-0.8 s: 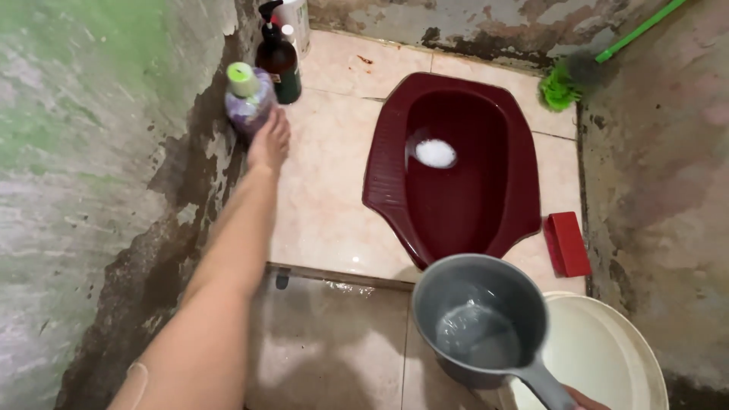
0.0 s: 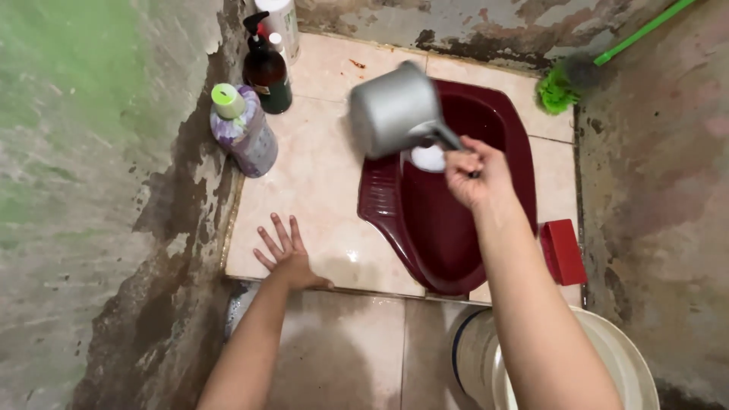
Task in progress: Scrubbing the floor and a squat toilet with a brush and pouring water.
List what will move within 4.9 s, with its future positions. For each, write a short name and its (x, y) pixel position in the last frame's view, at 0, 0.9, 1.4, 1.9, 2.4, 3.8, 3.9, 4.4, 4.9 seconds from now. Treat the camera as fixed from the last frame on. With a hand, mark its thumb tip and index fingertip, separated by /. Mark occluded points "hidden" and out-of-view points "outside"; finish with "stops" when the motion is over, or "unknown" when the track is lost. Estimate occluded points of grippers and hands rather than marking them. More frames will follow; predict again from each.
gray plastic water dipper: (398, 112) (620, 352) (503, 352) (561, 399) (533, 311) (513, 358) (500, 341) (550, 394) (542, 377)
left hand: (333, 289)/(287, 215) (331, 300)/(306, 249) (284, 348)/(278, 288) (285, 358)/(284, 299) (286, 357)/(279, 305) (269, 371)/(260, 317) (264, 370)/(255, 317) (285, 361)/(278, 311) (357, 320)/(344, 285)
right hand: (464, 138)/(473, 152) outside (494, 375)/(503, 373) outside (547, 354)/(564, 341) (524, 378)/(535, 378) (505, 369)/(511, 365) outside outside

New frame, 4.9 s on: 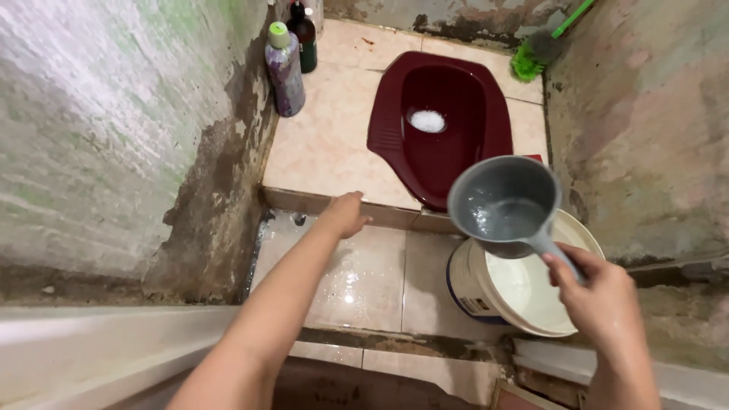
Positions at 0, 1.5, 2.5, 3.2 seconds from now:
gray plastic water dipper: (507, 208) (434, 302) (414, 197) (424, 286)
left hand: (369, 220)/(358, 197) (347, 199)/(312, 165) stops
right hand: (550, 258)/(554, 249) (413, 327)/(421, 325) (485, 219)/(468, 224) (406, 312)/(418, 306)

